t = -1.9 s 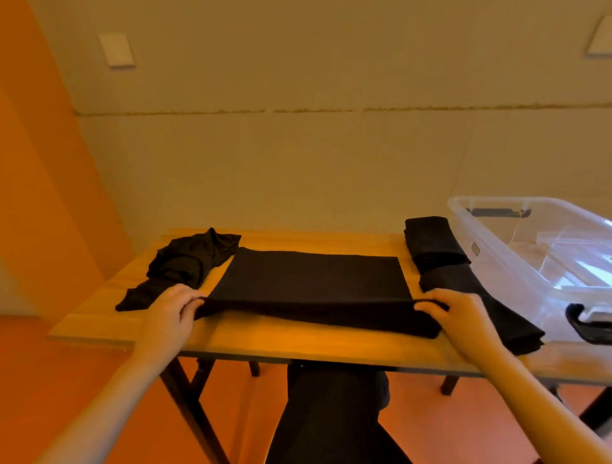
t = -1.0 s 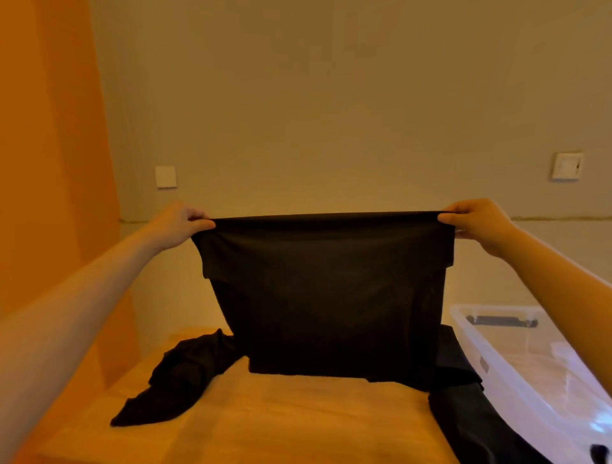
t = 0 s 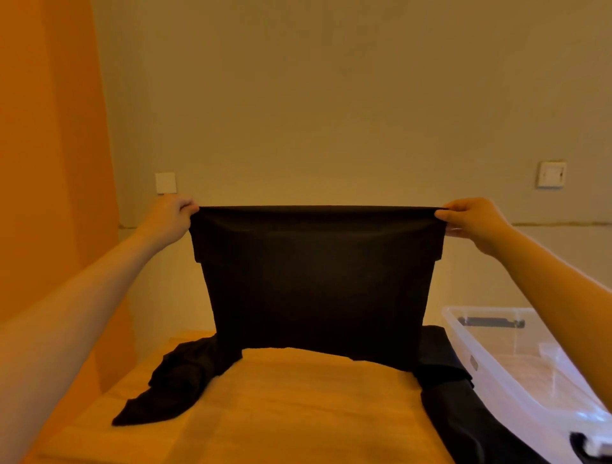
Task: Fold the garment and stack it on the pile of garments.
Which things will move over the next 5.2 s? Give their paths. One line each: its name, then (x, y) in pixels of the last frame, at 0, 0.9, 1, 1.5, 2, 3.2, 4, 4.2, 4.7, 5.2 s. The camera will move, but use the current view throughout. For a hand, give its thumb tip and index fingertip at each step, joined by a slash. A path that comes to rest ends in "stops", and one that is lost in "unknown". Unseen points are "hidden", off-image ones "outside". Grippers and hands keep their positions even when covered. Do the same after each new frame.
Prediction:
black T-shirt: (318, 281) (323, 371) (318, 384) (309, 377) (304, 373) (306, 415) (313, 420) (313, 417) stops
left hand: (192, 203)/(192, 221) (222, 267)/(227, 280) (228, 295)/(227, 309) (239, 315)/(240, 319) (278, 368)/(267, 351) (225, 376)/(220, 368) (232, 353)/(229, 355) (233, 353)/(226, 349) (263, 369)/(256, 348) outside
right hand: (436, 212)/(433, 213) (415, 265)/(413, 269) (399, 294)/(398, 298) (364, 312)/(365, 315) (333, 360)/(340, 345) (365, 369)/(372, 351) (369, 358)/(371, 351) (374, 361)/(386, 347) (352, 381)/(360, 355) outside/(356, 433)

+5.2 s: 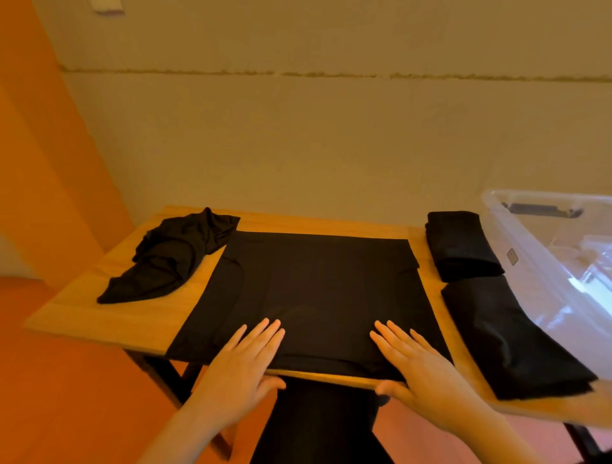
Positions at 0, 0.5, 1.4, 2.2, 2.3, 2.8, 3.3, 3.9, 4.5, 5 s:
black T-shirt: (314, 298) (318, 300) (321, 294) (316, 294) (318, 294) (315, 299) (313, 300) (306, 295) (319, 293) (334, 280)
left hand: (286, 393)/(281, 362) (235, 344)/(261, 334) (231, 252)/(244, 252) (239, 243)/(238, 243) (237, 244)/(234, 243) (225, 251)/(225, 250) (221, 252)/(222, 251) (237, 247)/(230, 240) (281, 264)/(263, 244) (291, 241)/(289, 225)
right hand: (384, 392)/(366, 325) (391, 357)/(380, 346) (393, 256)/(400, 256) (407, 253)/(408, 258) (408, 252)/(408, 258) (405, 248)/(407, 250) (404, 246)/(408, 246) (374, 242)/(372, 231) (376, 258)/(396, 243) (393, 271)/(413, 252)

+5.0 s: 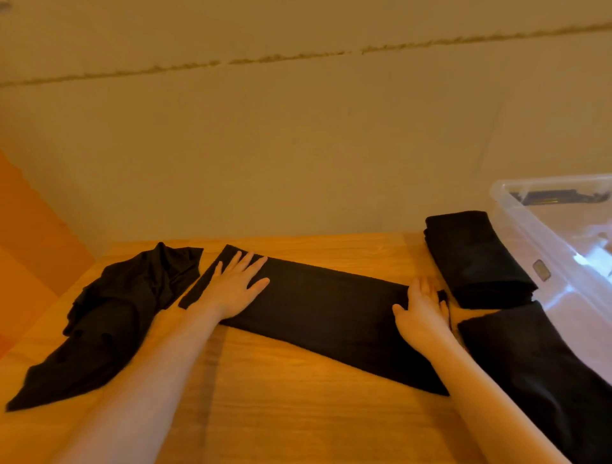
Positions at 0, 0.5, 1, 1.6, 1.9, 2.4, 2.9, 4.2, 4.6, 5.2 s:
black T-shirt: (325, 311) (326, 314) (329, 331) (339, 354) (342, 370) (343, 381) (352, 412) (342, 344) (342, 343) (344, 338)
left hand: (267, 276)/(262, 253) (288, 286)/(255, 267) (375, 387)/(364, 339) outside/(375, 411) outside/(398, 463) outside outside/(381, 419) (293, 287)/(295, 276) (289, 279)/(294, 278) (282, 277)/(286, 278)
right hand: (395, 302)/(416, 272) (381, 324)/(392, 291) (376, 395)/(367, 349) (424, 448)/(406, 433) outside/(396, 433) outside (430, 431)/(433, 455) (357, 274)/(353, 270) (356, 268)/(353, 262) (359, 272)/(354, 262)

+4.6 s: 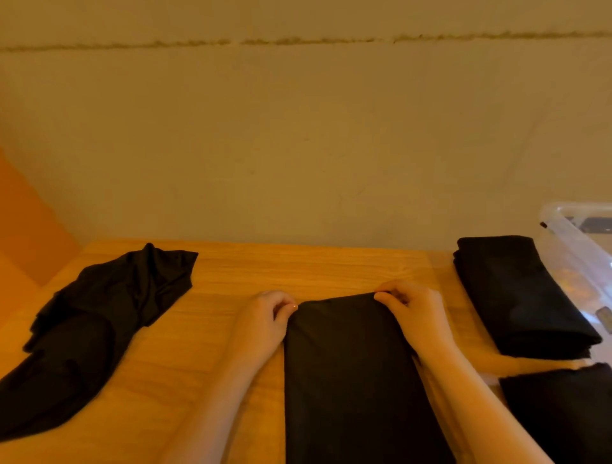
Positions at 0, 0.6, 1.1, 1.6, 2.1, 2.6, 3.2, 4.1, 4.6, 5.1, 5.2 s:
black T-shirt: (354, 383) (357, 379) (355, 370) (356, 377) (355, 375) (350, 365) (345, 362) (348, 381) (348, 381) (355, 382) (362, 393)
left hand: (294, 299)/(301, 297) (287, 297)/(292, 299) (299, 296)/(296, 283) (297, 294)/(300, 294) (299, 288)/(297, 288) (287, 288)/(284, 282) (322, 389)/(315, 342) (293, 427)/(285, 408) outside/(344, 387) (317, 426)/(328, 412) (317, 401)/(328, 411)
right hand: (375, 292)/(372, 285) (378, 297)/(373, 285) (375, 289)/(376, 266) (374, 293)/(369, 281) (383, 287)/(379, 271) (374, 284)/(368, 274) (385, 376)/(378, 325) (417, 404)/(415, 393) (378, 455)/(362, 375) (411, 409)/(395, 380) (417, 386)/(407, 377)

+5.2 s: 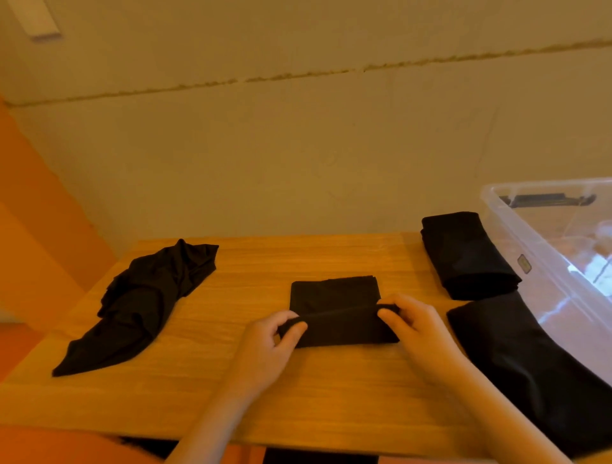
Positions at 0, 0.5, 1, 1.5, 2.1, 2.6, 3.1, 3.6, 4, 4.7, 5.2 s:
black T-shirt: (338, 314) (336, 319) (331, 318) (337, 319) (353, 340) (365, 336) (430, 310) (528, 366) (544, 376) (534, 359) (534, 359)
left hand: (307, 320)/(313, 323) (298, 292)/(294, 289) (296, 288)/(291, 272) (321, 306)/(305, 279) (323, 307)/(315, 323) (352, 304)/(343, 290) (451, 267)/(440, 240) (509, 294)/(504, 286) (509, 323)/(483, 284) (551, 353)/(526, 297) (529, 339)/(513, 294)
right hand: (377, 311)/(369, 303) (362, 288)/(367, 273) (359, 273)/(353, 260) (347, 302)/(356, 275) (390, 351)/(401, 306) (388, 346)/(419, 311) (465, 336)/(445, 322) outside outside (578, 410)/(562, 383) (540, 383)/(539, 378)

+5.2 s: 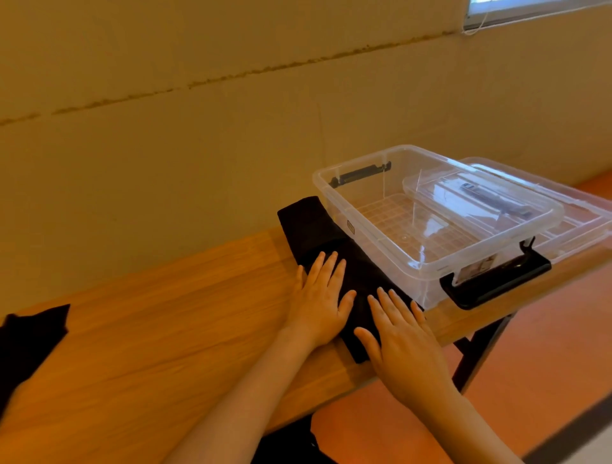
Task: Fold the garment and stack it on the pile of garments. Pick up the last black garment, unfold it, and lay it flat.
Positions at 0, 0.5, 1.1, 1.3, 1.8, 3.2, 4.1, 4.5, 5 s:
black T-shirt: (24, 349) (24, 349) outside outside outside (16, 237) (79, 218) (86, 198) (67, 203)
left hand: (355, 284)/(342, 253) (69, 349)/(18, 330) outside outside (25, 402)/(10, 387) outside outside (25, 71)/(56, 85) (34, 76)/(52, 87)
right hand: (358, 315)/(372, 311) (115, 359)/(127, 303) (26, 403)/(19, 376) (25, 395)/(48, 365) (93, 359)/(93, 350) (86, 103)/(91, 126) (49, 57)/(77, 83) (60, 114)/(64, 115) (12, 82)/(19, 102)

